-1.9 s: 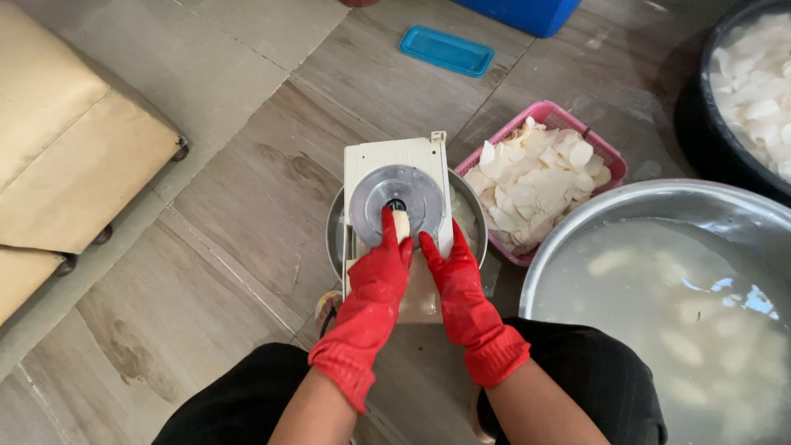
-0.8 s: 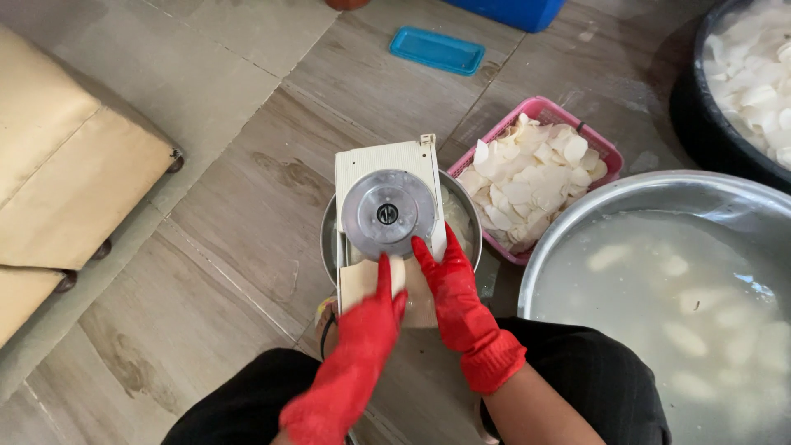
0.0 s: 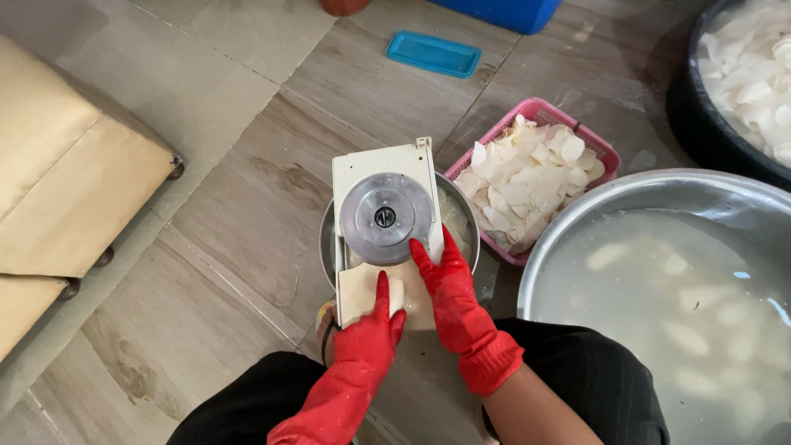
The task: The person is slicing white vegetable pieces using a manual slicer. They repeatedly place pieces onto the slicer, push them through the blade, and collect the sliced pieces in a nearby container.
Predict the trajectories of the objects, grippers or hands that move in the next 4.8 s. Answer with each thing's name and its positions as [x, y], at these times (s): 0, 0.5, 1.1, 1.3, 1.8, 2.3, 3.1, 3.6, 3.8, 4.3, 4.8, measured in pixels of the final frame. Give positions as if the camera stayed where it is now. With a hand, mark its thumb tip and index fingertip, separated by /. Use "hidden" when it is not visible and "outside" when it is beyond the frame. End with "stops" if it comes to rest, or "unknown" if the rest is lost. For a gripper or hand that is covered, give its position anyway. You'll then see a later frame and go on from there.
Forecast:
peeled white vegetable piece: [395, 294] [391, 278] [385, 226] [396, 294] [395, 281] [395, 253] [392, 298] [393, 273] [391, 236] [396, 258] [395, 281]
left hand: [401, 301]/[382, 270] [399, 292]/[381, 259] [395, 246]/[373, 219] [402, 298]/[382, 268] [401, 295]/[384, 263] [399, 268]/[382, 237] [397, 313]/[383, 278] [396, 295]/[384, 265] [396, 261]/[380, 231] [399, 274]/[386, 248] [397, 295]/[388, 262]

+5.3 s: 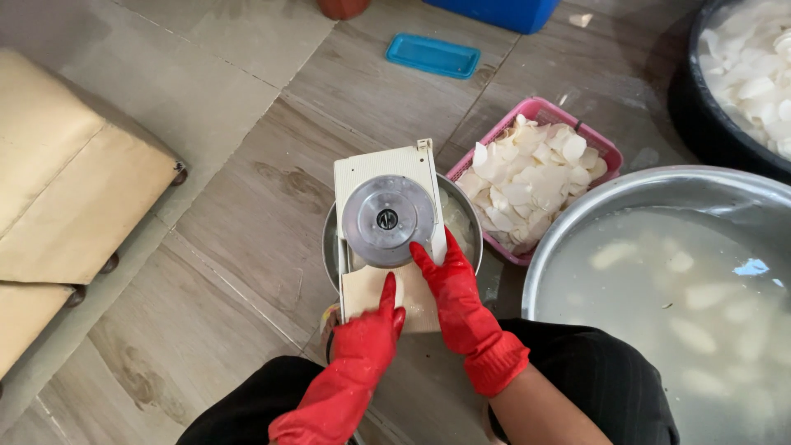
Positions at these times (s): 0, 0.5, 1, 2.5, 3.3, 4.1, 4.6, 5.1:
peeled white vegetable piece: [398, 290] [397, 271] [398, 256] [386, 248] stops
left hand: [399, 302]/[390, 270] [400, 289]/[389, 261] [401, 273]/[388, 243] [370, 240]/[351, 212] [372, 240]/[367, 176] [354, 250]/[355, 185] [380, 249]/[384, 184] [294, 222]/[288, 176]
right hand: [397, 234]/[432, 220] [401, 236]/[435, 222] [401, 235]/[434, 222] [470, 221]/[492, 208] [497, 206]/[424, 157] [451, 194]/[373, 175] [408, 196]/[375, 183] [408, 204]/[395, 179]

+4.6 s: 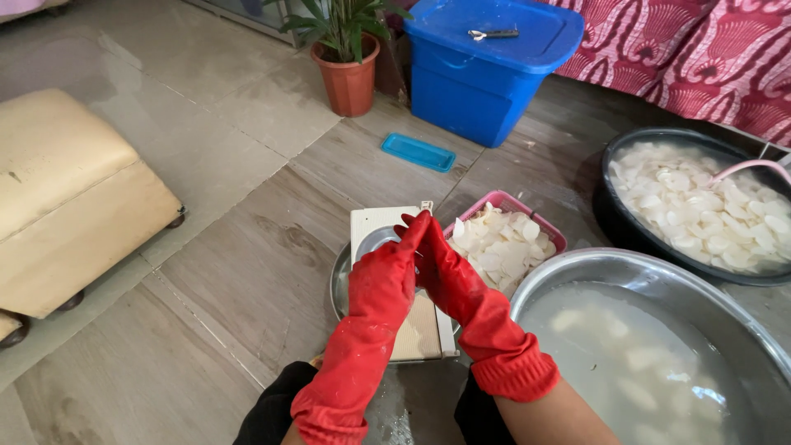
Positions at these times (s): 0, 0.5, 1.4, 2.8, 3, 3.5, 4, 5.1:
peeled white vegetable piece: [397, 280] [397, 280] [397, 280] [397, 276] [395, 321] [396, 295] [395, 276] [397, 319]
left hand: [411, 261]/[422, 211] [358, 228]/[355, 197] [356, 233]/[358, 215] [404, 289]/[398, 288] [404, 326]/[397, 324] [403, 307]/[396, 309] [404, 290]/[394, 289] [406, 321]/[397, 327]
right hand: [442, 218]/[406, 217] [443, 222]/[421, 217] [455, 215]/[438, 216] [411, 267]/[440, 262] stops

